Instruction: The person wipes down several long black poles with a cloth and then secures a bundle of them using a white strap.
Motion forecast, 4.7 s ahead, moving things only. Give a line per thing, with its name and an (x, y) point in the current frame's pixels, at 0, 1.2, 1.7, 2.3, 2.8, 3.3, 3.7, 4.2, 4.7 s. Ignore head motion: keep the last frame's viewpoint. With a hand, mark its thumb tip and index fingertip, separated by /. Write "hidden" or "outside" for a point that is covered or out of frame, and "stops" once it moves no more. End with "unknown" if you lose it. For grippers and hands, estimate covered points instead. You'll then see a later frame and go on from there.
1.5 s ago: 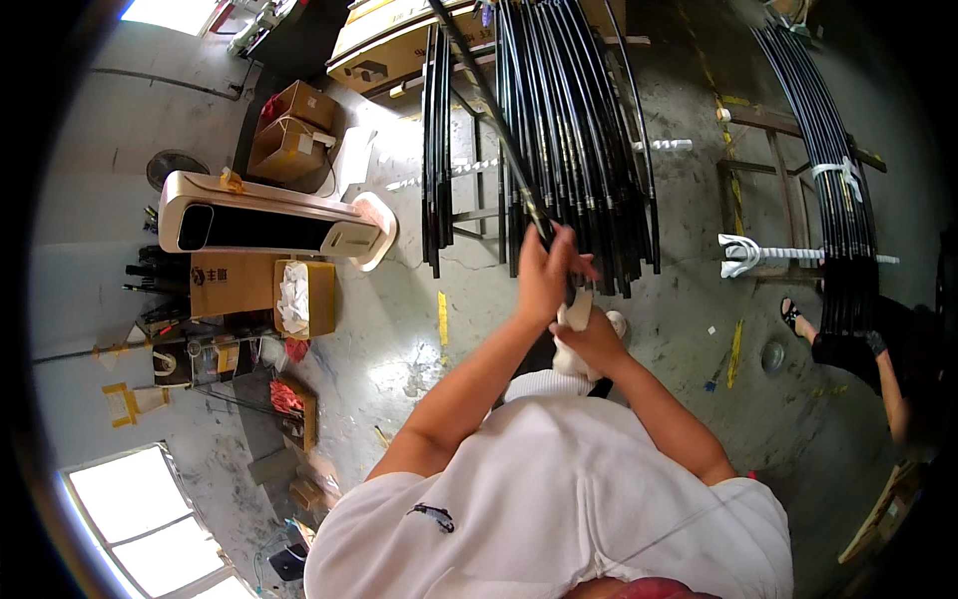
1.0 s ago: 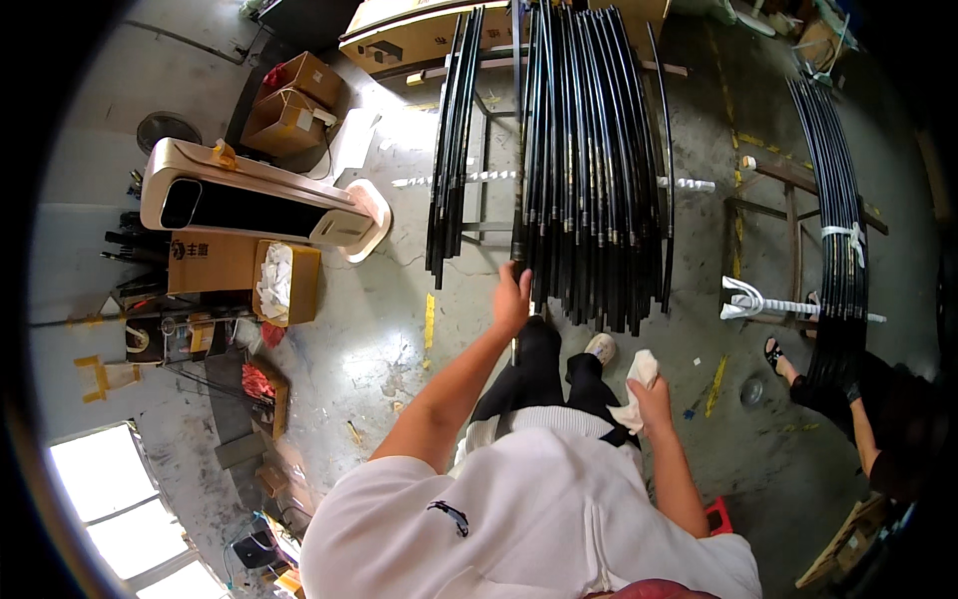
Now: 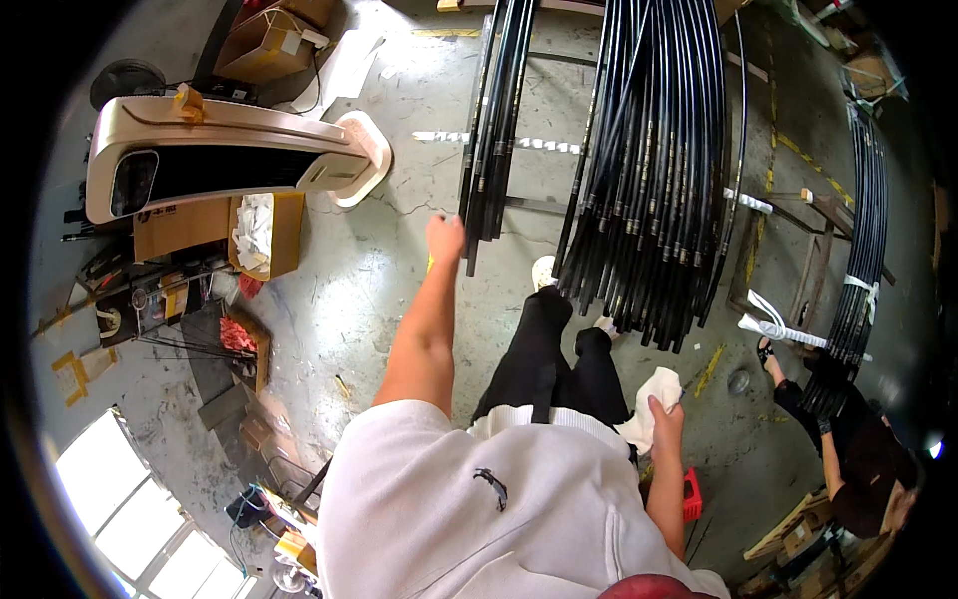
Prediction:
white wiping cloth: (651, 404) (681, 289) (798, 295) (909, 315) (721, 386) (651, 396) (677, 391) (656, 406) (652, 377)
long black pole: (477, 105) (764, 132) (769, 288) (761, 350) (805, 271) (630, 207) (571, 142) (576, 129) hidden
left hand: (457, 217)/(444, 216) (601, 304)/(590, 287) (481, 363)/(466, 360) (415, 436)/(391, 434) (691, 395)/(679, 354) (683, 313)/(676, 315) (554, 266)/(539, 255) (552, 225)/(541, 208) (475, 240)/(464, 246)
right hand: (651, 398)/(656, 390) (691, 302)/(668, 282) (842, 285)/(818, 274) (944, 311)/(934, 303) (744, 372)/(736, 354) (637, 401)/(643, 381) (671, 387)/(676, 377) (655, 401)/(660, 395) (673, 366)/(664, 363)

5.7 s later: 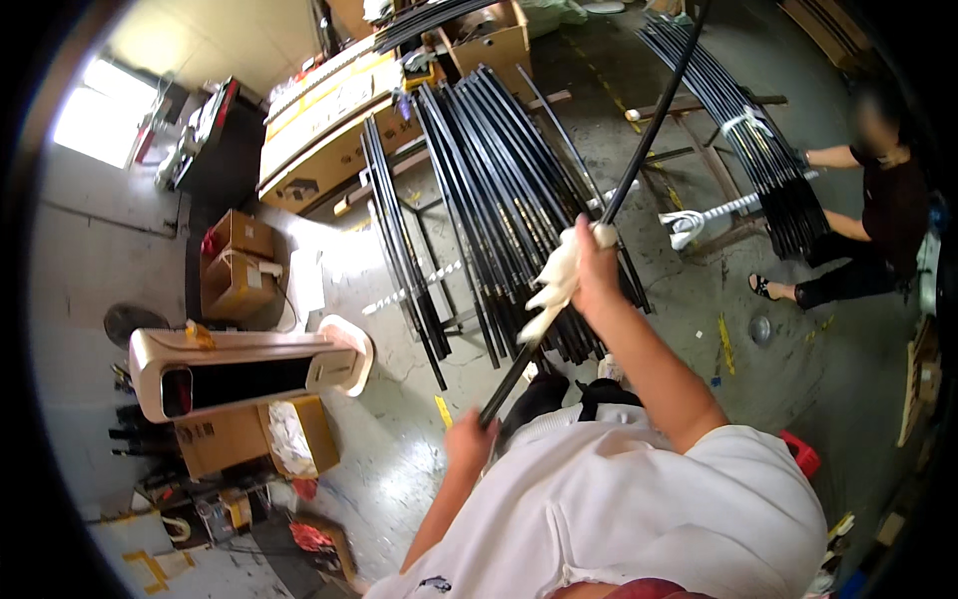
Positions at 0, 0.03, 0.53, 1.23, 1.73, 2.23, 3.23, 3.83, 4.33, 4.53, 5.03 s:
white wiping cloth: (560, 277) (573, 262) (719, 117) (560, 357) (596, 377) (618, 405) (533, 325) (552, 233) (647, 64) (627, 64) (533, 326)
long black pole: (596, 243) (589, 250) (619, 294) (532, 251) (415, 275) (453, 246) hidden hidden hidden hidden hidden
long black pole: (404, 262) (404, 262) (404, 262) (404, 262) (404, 262) (404, 262) (384, 293) (554, 266) (605, 301) (565, 319) (544, 218)
left hand: (495, 420)/(479, 424) (484, 433)/(470, 436) (430, 548)/(418, 551) (565, 376)/(541, 336) (459, 330)/(458, 336) (481, 311)/(465, 303) (441, 381)/(434, 384) (480, 483)/(471, 489) (478, 570)/(468, 578) (480, 528)/(470, 534) (554, 367)/(524, 348)
right hand: (579, 221)/(575, 233) (591, 214)/(586, 225) (734, 69)/(721, 84) (543, 363)/(550, 357) (590, 380)/(591, 368) (613, 399)/(619, 388) (545, 312)/(536, 323) (563, 171)/(556, 190) (652, 6)/(639, 24) (631, 4)/(627, 31) (517, 319)/(523, 315)

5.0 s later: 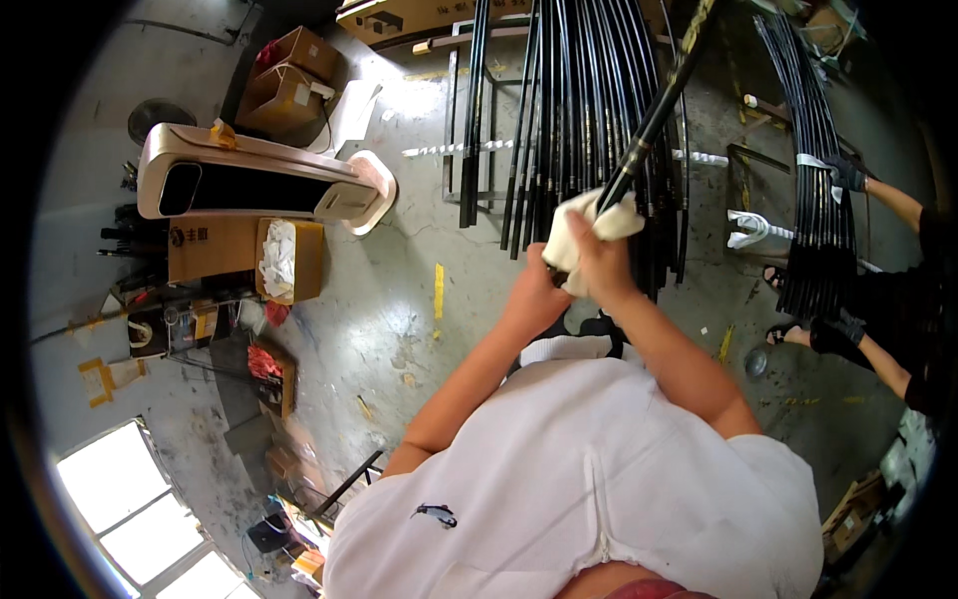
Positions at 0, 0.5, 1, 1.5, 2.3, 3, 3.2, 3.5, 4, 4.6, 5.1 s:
white wiping cloth: (584, 229) (555, 282) (618, 315) (618, 321) (596, 250) (734, 109) (812, 86) (804, 73) (584, 246) (587, 294) (620, 324)
long black pole: (647, 132) (442, 119) (496, 127) (503, 136) (503, 136) hidden hidden hidden hidden hidden hidden
long black pole: hidden hidden (471, 119) (471, 119) (447, 118) (669, 189) (685, 238) (656, 251) (650, 154) (461, 125) (517, 115)
left hand: (582, 281)/(560, 249) (501, 184)/(502, 185) (506, 193)/(495, 189) (484, 199)/(466, 190) (470, 209)/(462, 213) (413, 393)/(404, 393) (395, 429)/(385, 430) (428, 426)/(411, 420) (593, 294)/(569, 263) (496, 160)/(492, 162) (528, 193)/(517, 188)
right hand: (573, 214)/(577, 214) (534, 286)/(539, 292) (624, 308)/(618, 318) (627, 316)/(626, 320) (602, 286)/(595, 280) (773, 80)/(753, 92) (853, 69)/(836, 76) (848, 54)/(819, 51) (570, 244)/(570, 241) (574, 312)/(586, 286) (616, 323)/(635, 308)

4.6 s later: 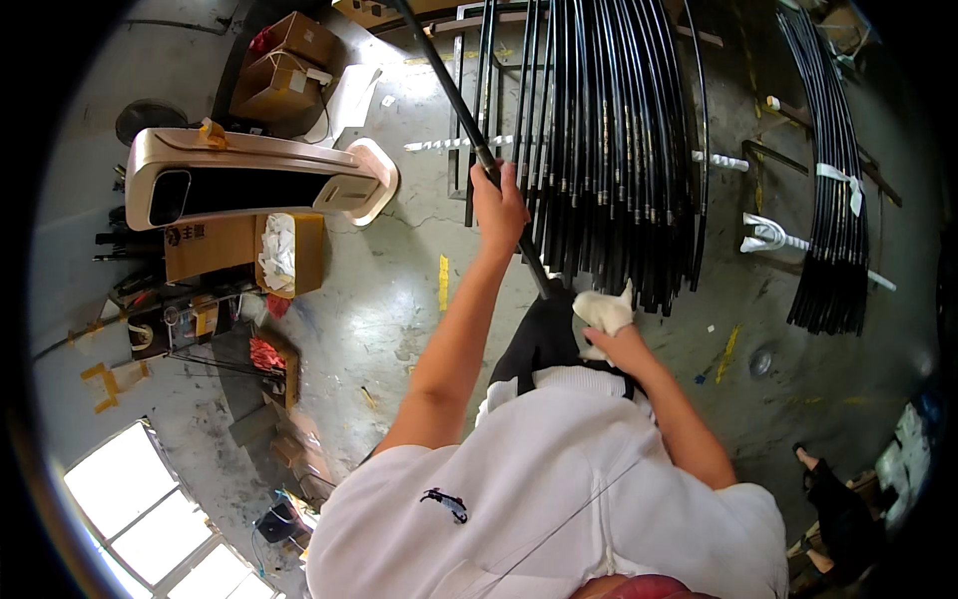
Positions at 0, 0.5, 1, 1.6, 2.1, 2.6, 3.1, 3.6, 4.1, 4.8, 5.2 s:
white wiping cloth: (603, 314) (634, 343) (639, 323) (604, 260) (631, 176) (904, 161) (715, 182) (585, 318) (646, 323) (629, 354) (623, 316)
long black pole: (472, 132) (530, 112) hidden hidden hidden hidden hidden hidden hidden hidden hidden
long black pole: (476, 112) (476, 112) (476, 112) (469, 134) (665, 160) (671, 273) (627, 219) (486, 131) (514, 125) (520, 137) (520, 137)
left hand: (511, 171)/(506, 172) (540, 195)/(527, 189) (481, 203)/(465, 197) (484, 236)/(474, 242) (510, 320)/(496, 319) (387, 406)/(379, 406) (524, 342)/(504, 321) (574, 265)/(569, 241) (526, 212)/(517, 212) (494, 195)/(476, 183) (497, 220)/(491, 225)
right hand: (590, 334)/(602, 304) (631, 344)/(650, 326) (644, 341)/(650, 331) (605, 296)/(603, 277) (676, 135)/(652, 149) unknown

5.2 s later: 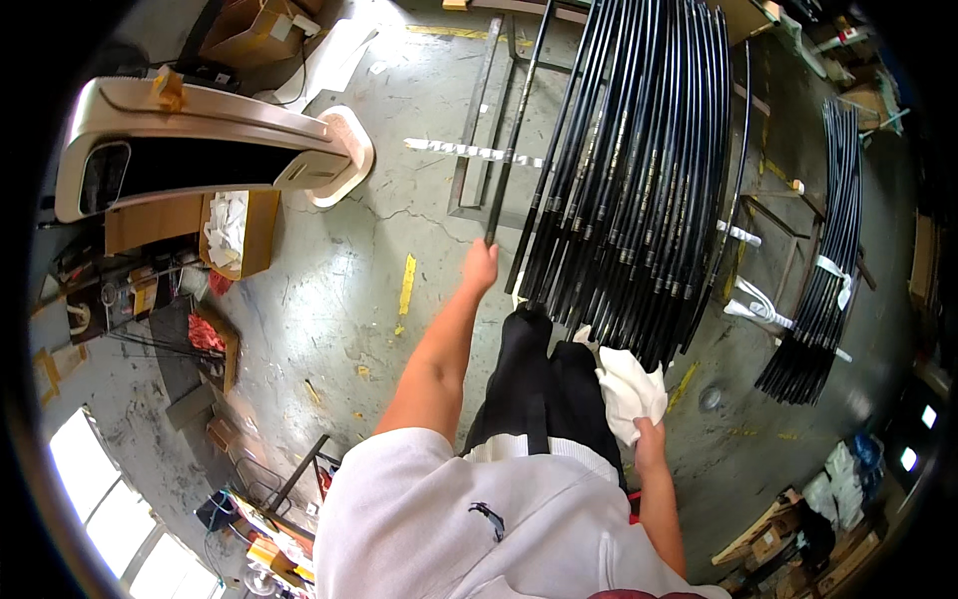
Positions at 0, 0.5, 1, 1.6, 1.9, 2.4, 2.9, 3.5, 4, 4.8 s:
white wiping cloth: (630, 389) (574, 348) (813, 357) (901, 418) (726, 427) (642, 440) (656, 406) (768, 410) (762, 502) (670, 582)
long black pole: (516, 120) (731, 272) (770, 365) (787, 450) (848, 366) (763, 262) (576, 142) hidden hidden hidden
left hand: (496, 248)/(486, 250) (568, 371)/(555, 356) (418, 418)/(406, 416) (429, 458)/(410, 445) (610, 446)/(598, 415) (694, 388)/(695, 369) (548, 249)/(532, 240) (527, 244)/(531, 207) (515, 235)/(511, 208) (537, 392)/(540, 385)
right hand: (638, 419)/(637, 398) (600, 334)/(592, 322) (864, 345)/(837, 327) unknown

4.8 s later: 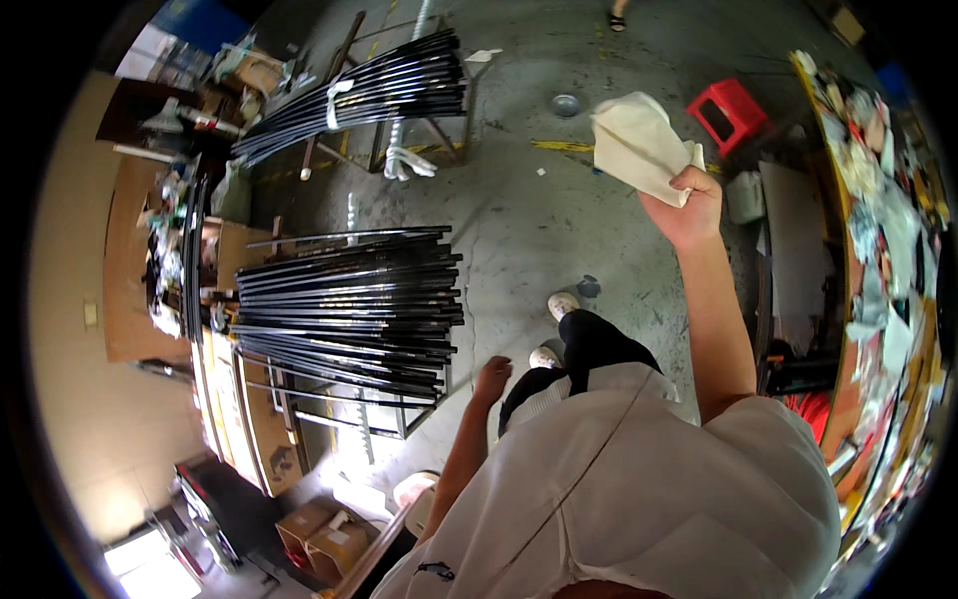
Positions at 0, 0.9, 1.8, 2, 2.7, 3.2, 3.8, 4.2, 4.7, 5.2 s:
white wiping cloth: (644, 145) (766, 312) hidden hidden hidden hidden hidden hidden hidden hidden
white strap: (404, 162) (404, 162) (404, 162) (404, 162) (404, 162) (404, 162) (410, 163) (395, 152) (333, 204) (312, 185)
left hand: (508, 367)/(507, 362) (530, 366)/(531, 362) (661, 359)/(650, 360) (651, 368)/(646, 366) (517, 443)/(518, 440) (518, 451)/(520, 448) (473, 363)/(471, 359) (447, 341)/(448, 342) (310, 230)/(321, 208) (324, 243)/(342, 214)
right hand: (681, 180)/(654, 135) (788, 335)/(786, 316) (740, 380)/(736, 379) (731, 366)/(729, 362) (599, 298)/(592, 295) (485, 195)/(483, 194) (412, 154)/(419, 144) (398, 133)/(400, 134) (364, 174)/(356, 174) (334, 169)/(328, 166)

